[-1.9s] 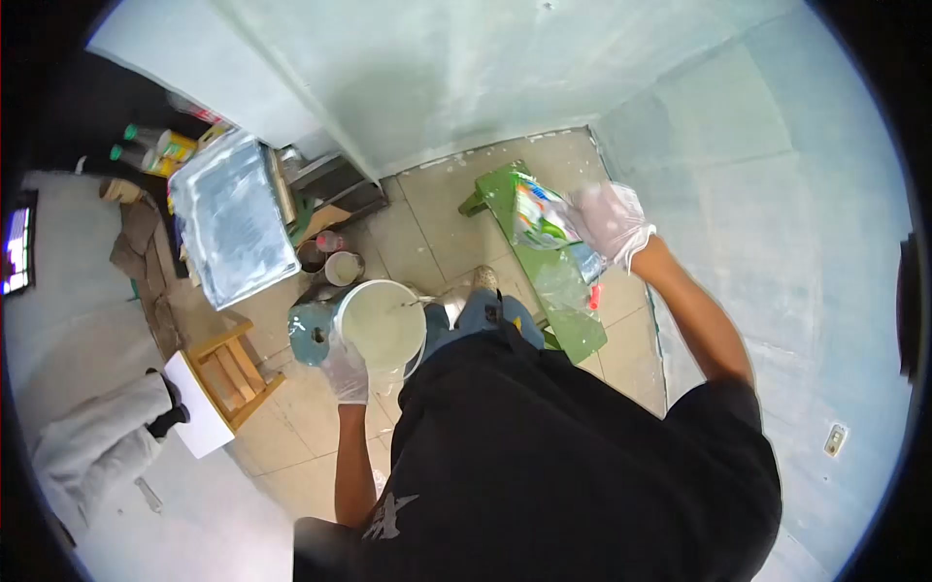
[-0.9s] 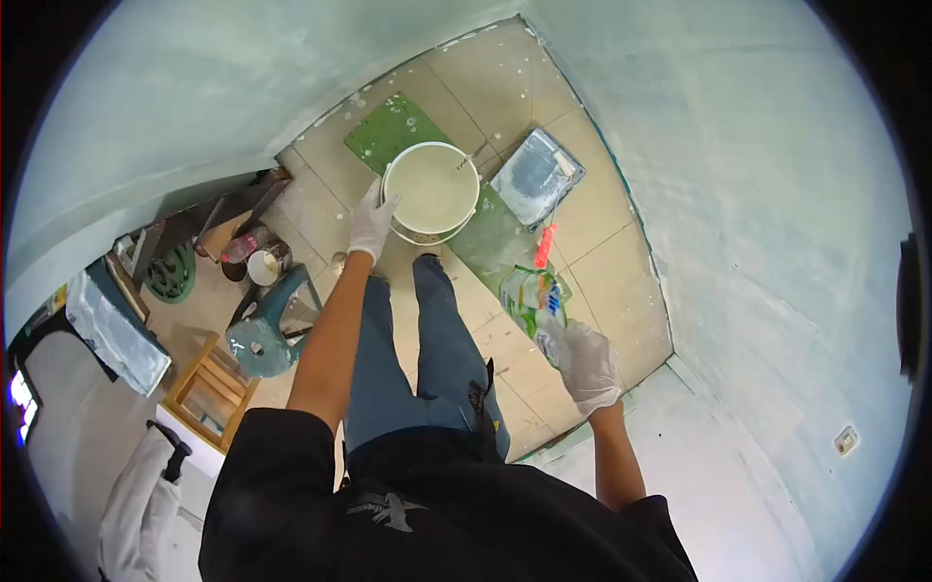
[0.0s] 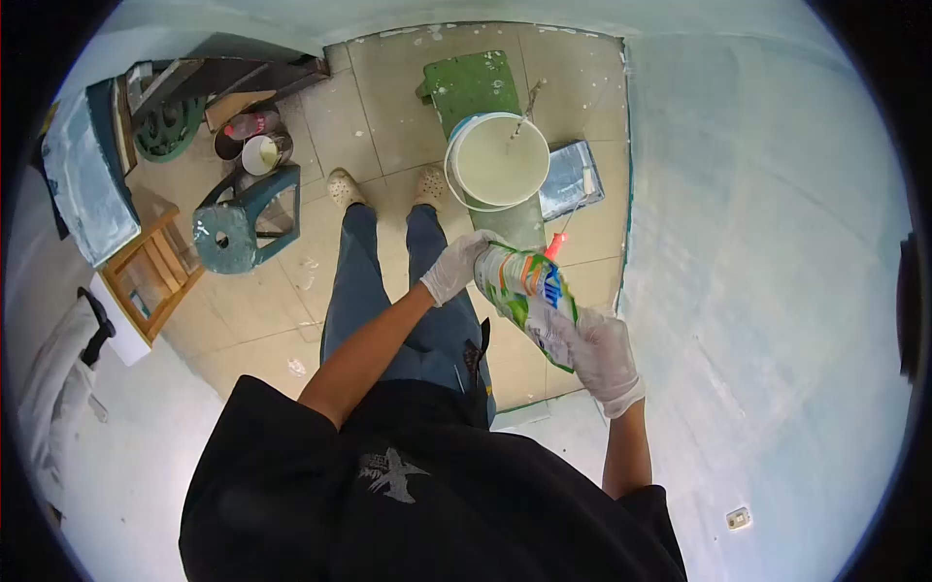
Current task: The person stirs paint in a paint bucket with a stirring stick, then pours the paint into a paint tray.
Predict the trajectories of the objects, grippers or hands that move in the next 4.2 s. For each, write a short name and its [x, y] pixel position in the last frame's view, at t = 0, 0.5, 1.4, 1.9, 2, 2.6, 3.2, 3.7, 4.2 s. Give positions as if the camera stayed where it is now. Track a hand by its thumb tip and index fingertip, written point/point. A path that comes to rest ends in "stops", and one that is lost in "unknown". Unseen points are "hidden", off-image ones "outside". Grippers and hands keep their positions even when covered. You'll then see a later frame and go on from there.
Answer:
green and white refill pouch: [529, 295] [505, 261] [504, 256] [505, 255] [506, 254] [500, 245] [479, 307] hidden hidden
left hand: [479, 236]/[502, 239] [453, 261]/[463, 261] [451, 266]/[459, 267] [452, 267]/[462, 271] [453, 267]/[462, 271] [453, 235]/[463, 225] [404, 240]/[417, 222] [229, 326]/[236, 309] [275, 349]/[284, 337]
right hand: [557, 321]/[560, 324] [544, 236]/[552, 249] [536, 217]/[547, 227] [537, 218]/[548, 225] [536, 217]/[545, 223] [536, 244]/[550, 256] [537, 328]/[544, 328] unknown

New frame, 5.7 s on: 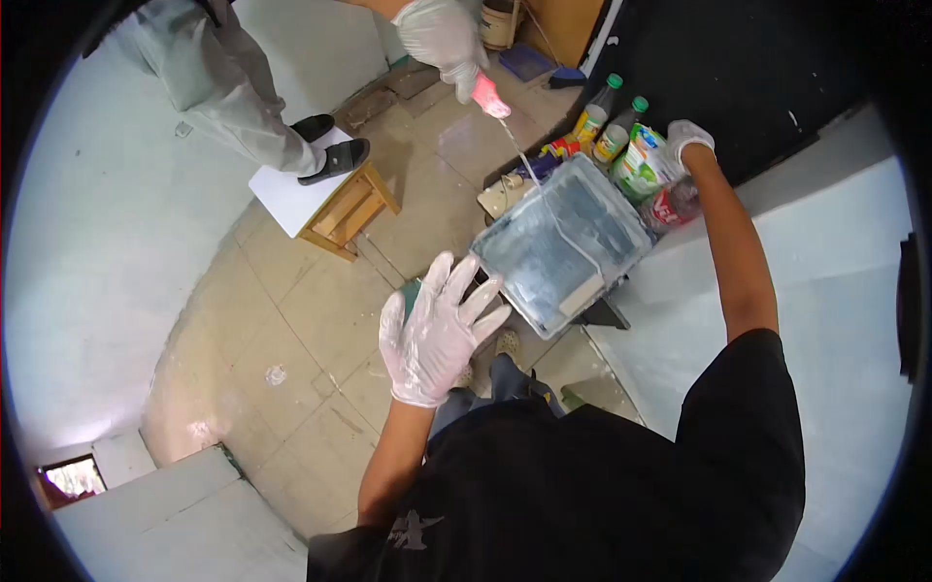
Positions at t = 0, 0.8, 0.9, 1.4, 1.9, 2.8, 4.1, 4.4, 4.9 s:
white paint bucket with blue label: [578, 478] [578, 478] [578, 478] [578, 478] [574, 474] [559, 501] [502, 524] stops
green and white refill pouch: [644, 163] [615, 148] stops
thin stirring stick: [614, 480] [614, 480] [614, 480] [614, 480] [614, 480] [561, 552] [478, 562] [482, 562] [496, 561]
left hand: [393, 294]/[447, 255] [535, 344]/[579, 324] [588, 370]/[619, 361] [540, 464]/[538, 450] [562, 472]/[560, 462] [557, 484]/[572, 472] [509, 516]/[523, 509] [514, 522]/[530, 513] [514, 519]/[533, 510]
right hand: [668, 147]/[673, 139] [560, 483]/[576, 480] [545, 501]/[559, 502] [558, 531]/[558, 533] [610, 473]/[622, 466] [556, 570]/[554, 574] [480, 579]/[475, 578] stops

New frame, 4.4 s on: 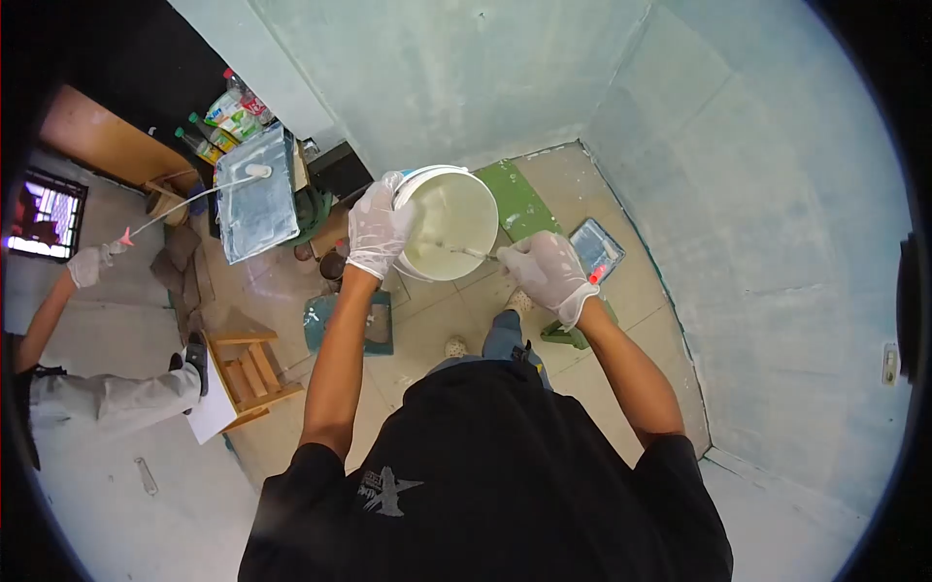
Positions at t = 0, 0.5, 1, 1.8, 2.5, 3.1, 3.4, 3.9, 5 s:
white paint bucket with blue label: [444, 223] [438, 222] [426, 227] [425, 234] [444, 231] [446, 229] [446, 232] [442, 230] [440, 227]
thin stirring stick: [472, 252] [468, 230] [466, 238] [460, 266] [474, 268] [485, 248] [474, 267] [468, 268] [452, 275]
right hand: [508, 253]/[523, 271] [504, 254]/[516, 274] [499, 253]/[515, 271] [500, 263]/[515, 280] [510, 267]/[530, 283] [512, 261]/[530, 281] [511, 269]/[527, 285] [504, 272]/[525, 285] [494, 279]/[511, 288]

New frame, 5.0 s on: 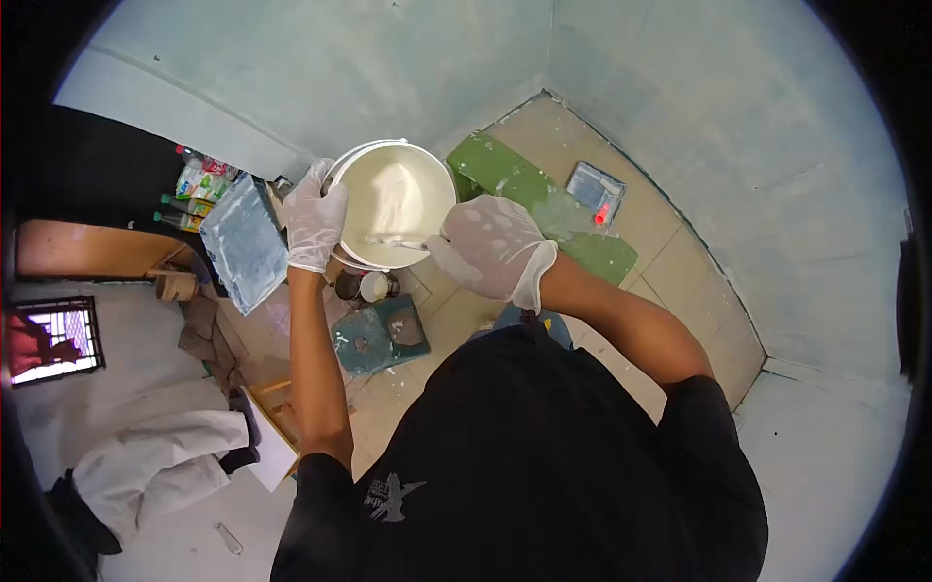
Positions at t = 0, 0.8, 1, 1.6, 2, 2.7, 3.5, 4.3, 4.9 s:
thin stirring stick: [402, 243] [428, 233] [425, 180] [403, 231] [398, 245] [431, 224] [423, 199] [428, 217] [429, 207]
left hand: [340, 183]/[338, 169] [332, 175]/[330, 164] [332, 172]/[329, 158] [333, 170]/[332, 155] [332, 171]/[329, 155] [332, 169]/[328, 153] [340, 167]/[333, 148] [345, 165]/[338, 148] [347, 163]/[339, 145]
right hand: [443, 232]/[471, 236] [466, 233]/[491, 249] [463, 228]/[477, 229] [449, 253]/[456, 247] [445, 265]/[455, 260] [471, 250]/[482, 252] [464, 216]/[492, 229] [464, 219]/[492, 232] [468, 220]/[490, 222]

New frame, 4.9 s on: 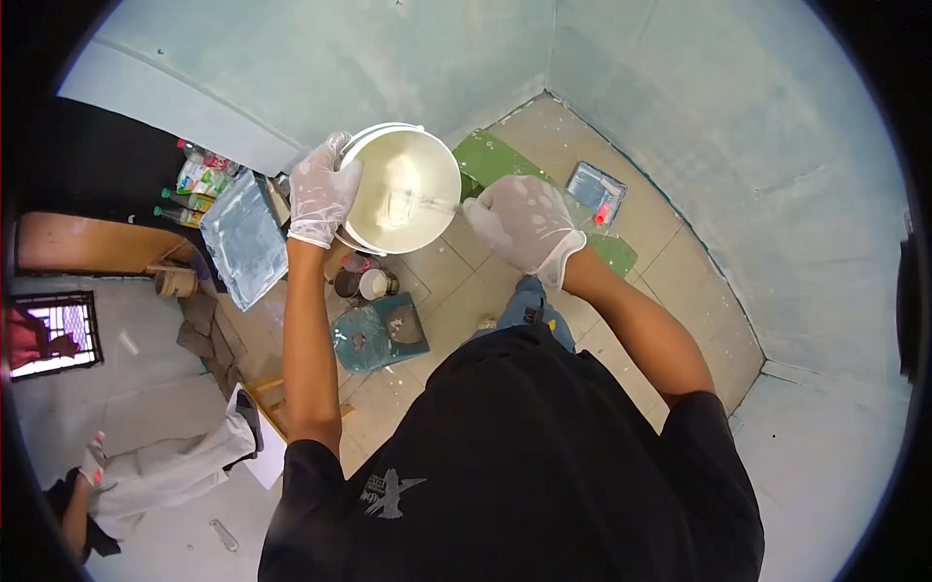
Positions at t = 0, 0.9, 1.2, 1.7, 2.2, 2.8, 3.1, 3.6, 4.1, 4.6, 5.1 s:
white paint bucket with blue label: [398, 189] [420, 188] [430, 187] [457, 189] [556, 202] [639, 223] [659, 224] [673, 223] [694, 200] [688, 122] [629, 116]
thin stirring stick: [435, 204] [458, 218] [473, 205] [500, 220] [589, 243] [666, 275] [697, 259] [719, 249] [738, 248] [739, 151] [664, 152]
left hand: [353, 159]/[345, 141] [381, 153]/[372, 133] [391, 151]/[382, 131] [428, 146]/[426, 121] [539, 154]/[542, 128] [629, 177]/[624, 152] [651, 179]/[644, 152] [665, 177]/[660, 149] [682, 153]/[677, 128] [669, 86]/[665, 65] [623, 102]/[630, 87]
right hand: [475, 217]/[495, 220] [500, 227]/[520, 239] [508, 224]/[533, 243] [529, 248]/[549, 271] [622, 269]/[629, 294] [699, 291]/[696, 310] [721, 295]/[714, 310] [739, 292]/[730, 306] [764, 284]/[759, 289] [764, 193]/[763, 197] [689, 172]/[685, 182]

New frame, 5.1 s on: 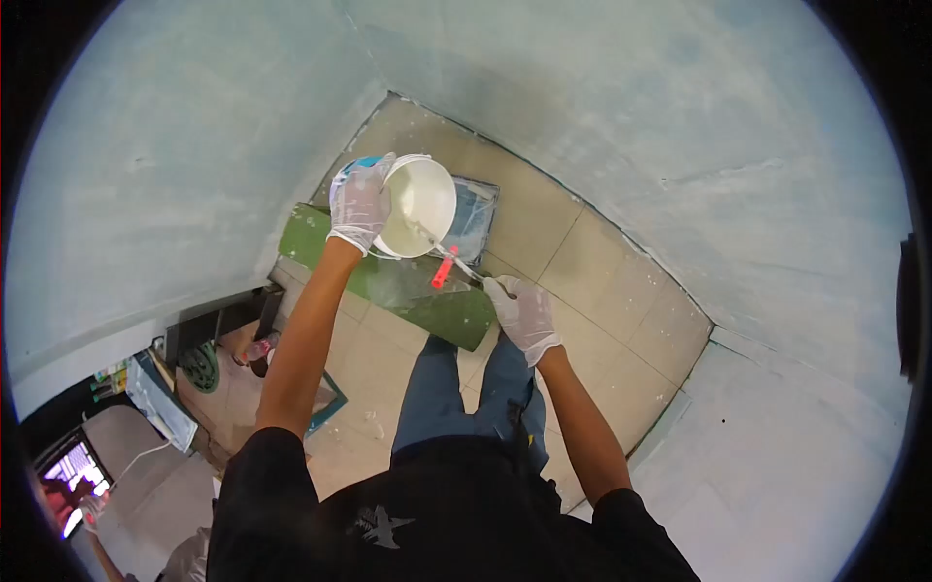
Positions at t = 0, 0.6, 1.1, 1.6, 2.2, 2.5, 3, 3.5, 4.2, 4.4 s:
white paint bucket with blue label: [400, 204] [422, 198] [427, 202] [433, 202] [430, 203] [424, 205] [422, 202] [418, 202] [425, 182] [427, 179]
thin stirring stick: [451, 256] [463, 214] [464, 209] [471, 204] [472, 206] [471, 206] [473, 207] [478, 204] stops
left hand: [388, 185]/[395, 152] [416, 186]/[417, 176] [427, 186]/[425, 183] [437, 183]/[435, 183] [438, 183]/[434, 182] [438, 187]/[436, 184] [444, 183]/[441, 182] [445, 187]/[442, 182] [450, 172]/[451, 166] [453, 166]/[452, 165]
right hand: [491, 281]/[494, 286] [483, 224]/[488, 232] [480, 216]/[484, 223] [485, 210]/[488, 217] [486, 210]/[487, 216] [486, 211]/[488, 217] [490, 212]/[492, 218] [496, 211]/[495, 212] [502, 205]/[496, 204] [507, 203]/[500, 201]

